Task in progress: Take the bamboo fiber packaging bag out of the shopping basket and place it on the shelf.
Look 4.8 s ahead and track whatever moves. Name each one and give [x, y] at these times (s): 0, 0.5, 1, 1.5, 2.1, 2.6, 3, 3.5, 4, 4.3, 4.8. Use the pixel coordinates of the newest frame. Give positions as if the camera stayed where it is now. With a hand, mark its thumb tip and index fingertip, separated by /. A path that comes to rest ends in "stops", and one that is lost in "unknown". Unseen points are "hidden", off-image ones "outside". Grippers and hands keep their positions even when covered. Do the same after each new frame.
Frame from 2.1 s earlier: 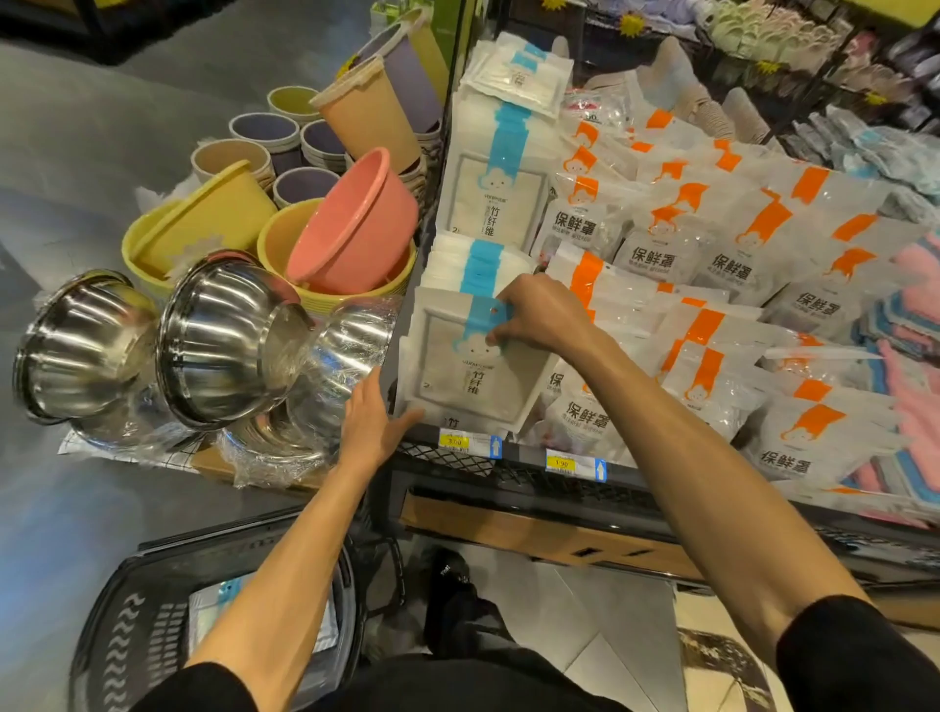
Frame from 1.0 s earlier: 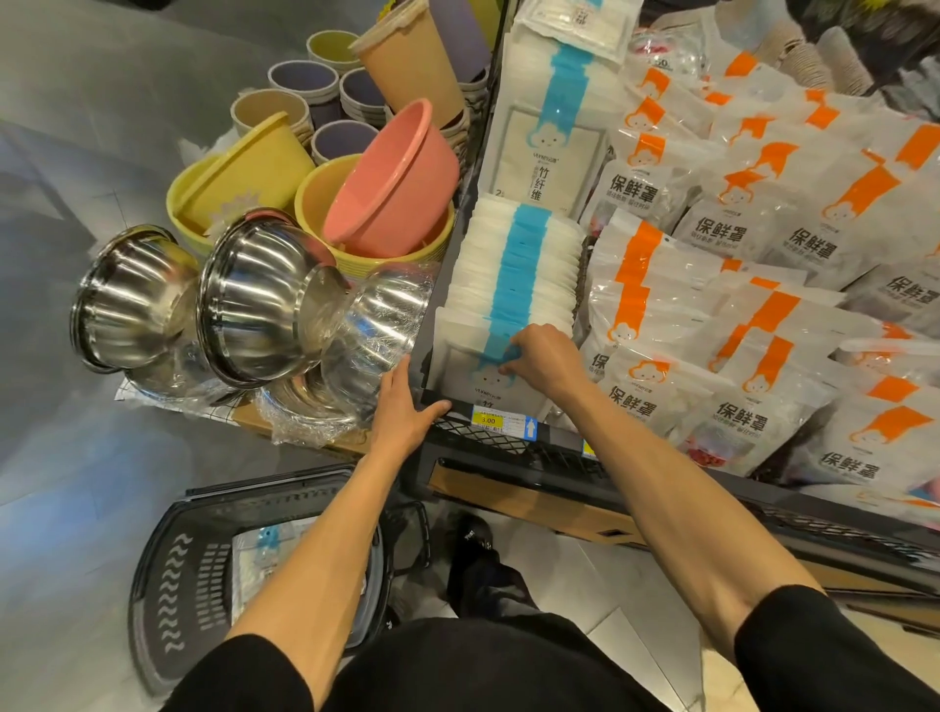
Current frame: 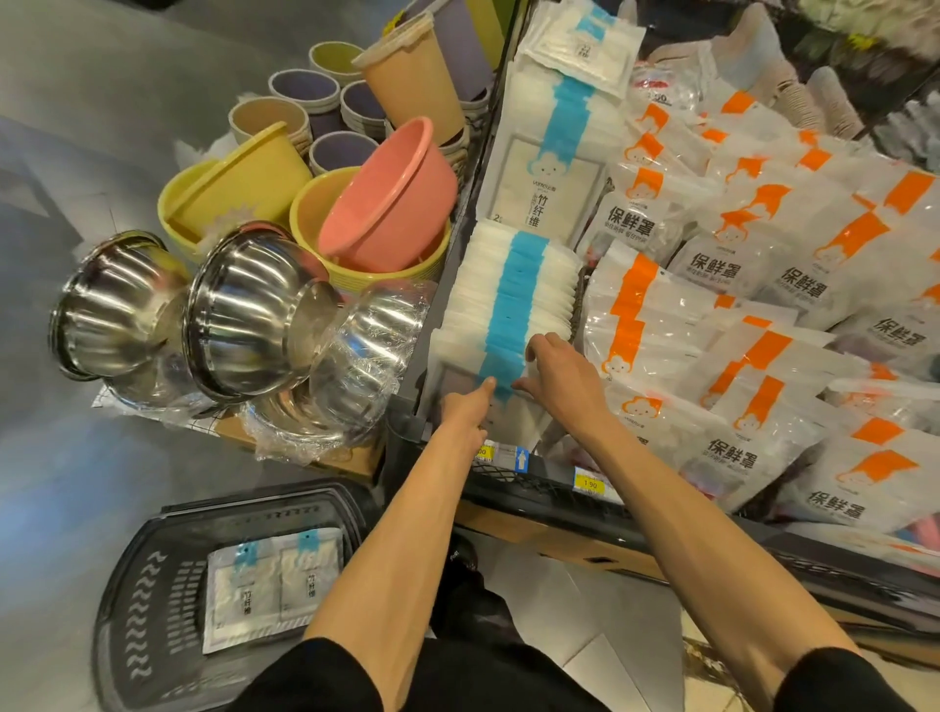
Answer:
white and blue bamboo fiber bag: [492, 396] [487, 391] [496, 385] [486, 402] [488, 395] [480, 398] [467, 404] [483, 408] stops
left hand: [495, 377]/[469, 396] [497, 371]/[457, 395] [503, 372]/[485, 383] [487, 384]/[455, 399] [489, 382]/[472, 393] [450, 405]/[435, 381] [357, 451]/[352, 409] [190, 622]/[176, 567] [71, 669]/[59, 609] [92, 632]/[83, 601] [190, 592]/[179, 575]
right hand: [512, 386]/[532, 358] [503, 389]/[524, 318] [506, 379]/[527, 307] [499, 391]/[525, 314] [504, 385]/[523, 316] [498, 399]/[513, 360] [451, 455]/[465, 408] [372, 584]/[384, 511] [255, 629]/[273, 567] [223, 611]/[248, 562] [282, 571]/[295, 544]

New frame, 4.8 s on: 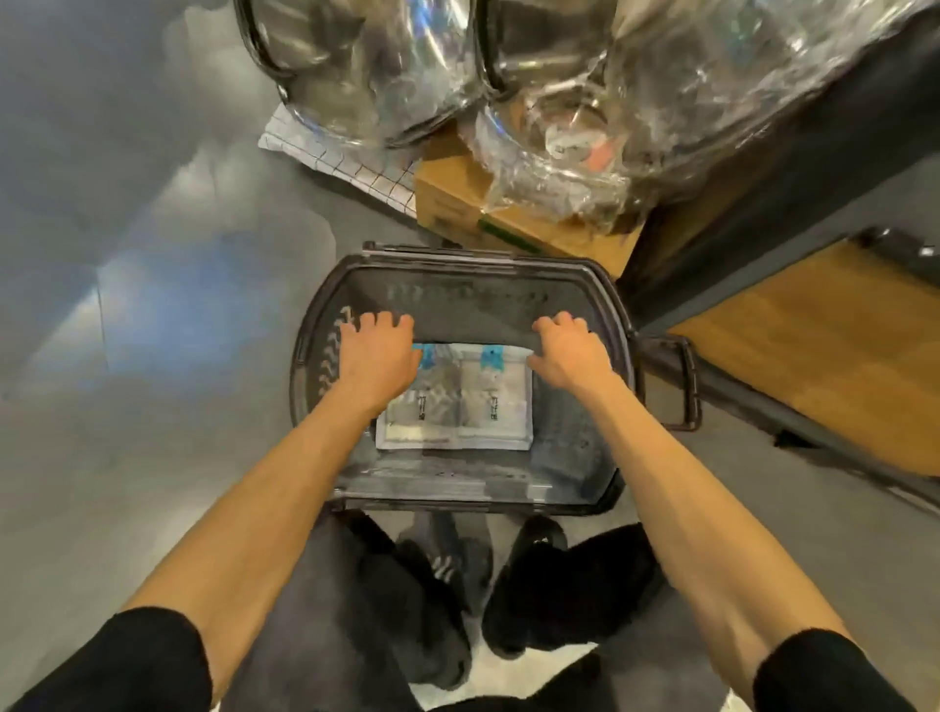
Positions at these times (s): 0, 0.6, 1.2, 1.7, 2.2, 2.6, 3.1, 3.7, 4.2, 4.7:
white and blue bamboo fiber bag: [493, 398] [495, 398] [484, 401] [514, 404] [881, 535] outside hidden hidden outside outside
white and blue bamboo fiber bag: [420, 398] [422, 396] [420, 396] [402, 388] [592, 480] outside outside outside outside outside
left hand: [412, 349]/[395, 326] [414, 375]/[385, 366] [410, 375]/[399, 373] [373, 352]/[380, 347] [503, 350]/[514, 342] outside outside outside outside outside
right hand: [528, 354]/[541, 326] [506, 380]/[534, 365] [501, 384]/[521, 386] [538, 366]/[539, 363] outside outside unknown

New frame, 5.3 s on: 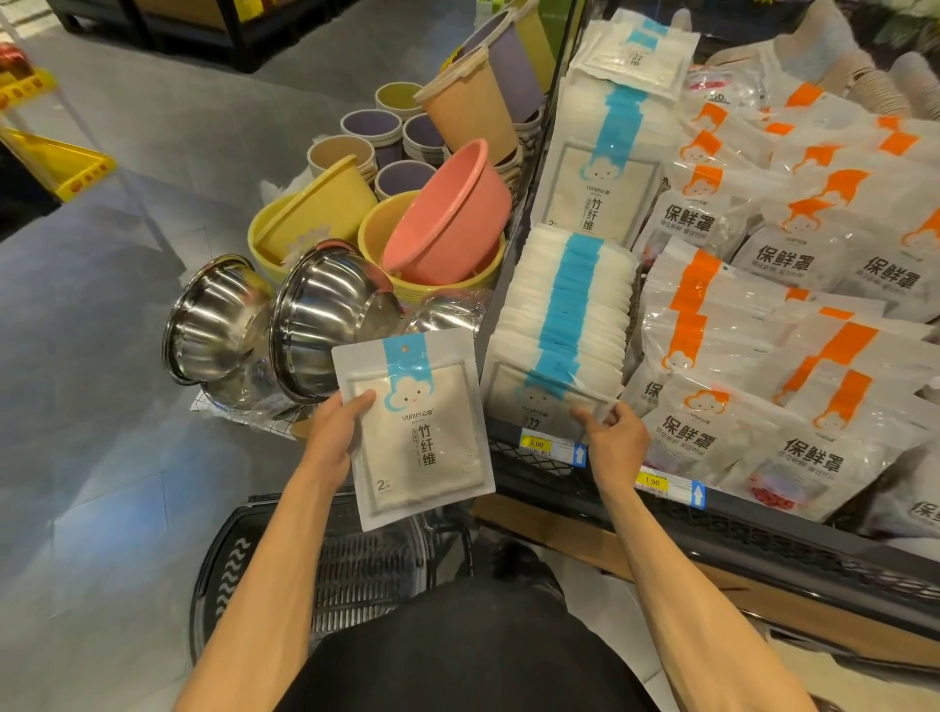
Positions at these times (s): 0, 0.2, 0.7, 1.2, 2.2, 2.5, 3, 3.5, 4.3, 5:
white and blue bamboo fiber bag: [416, 426] [416, 428] [422, 426] [420, 429] [487, 434] [531, 418] [563, 382] [549, 390] [537, 403] [534, 403]
left hand: [373, 395]/[378, 386] [375, 397]/[378, 388] [380, 396]/[385, 386] [380, 399]/[384, 389] [460, 399]/[467, 398] [500, 381]/[508, 370] [501, 410]/[465, 359] [500, 435]/[458, 370] stops
right hand: [573, 405]/[590, 418] [572, 406]/[587, 411] [569, 407]/[584, 414] [578, 404]/[592, 413] [544, 384]/[541, 329] [545, 390]/[555, 368] [577, 350]/[591, 327] [554, 373]/[572, 353] [541, 395]/[560, 391] [538, 395]/[560, 382]

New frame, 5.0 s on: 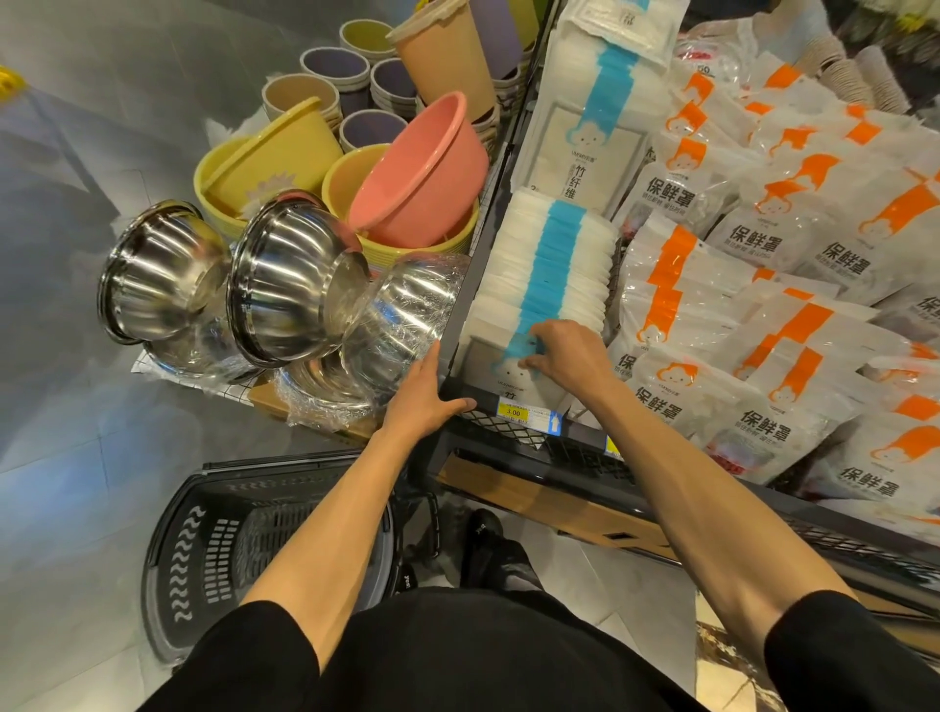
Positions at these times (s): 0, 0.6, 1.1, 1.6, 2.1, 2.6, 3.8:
white and blue bamboo fiber bag: [514, 371] [527, 370] [530, 361] [524, 349] [518, 357] [521, 370] [524, 370]
left hand: [478, 402]/[437, 341] [524, 353]/[506, 359] [530, 331]/[484, 357] [519, 333]/[483, 350] [517, 345]/[482, 359] [486, 347]/[481, 343] [516, 355]/[497, 299]
right hand: [519, 364]/[541, 351] [533, 373]/[551, 314] [545, 379]/[565, 296] [542, 349]/[559, 277] [535, 373]/[559, 291] [542, 370]/[599, 311] [550, 378]/[594, 343]

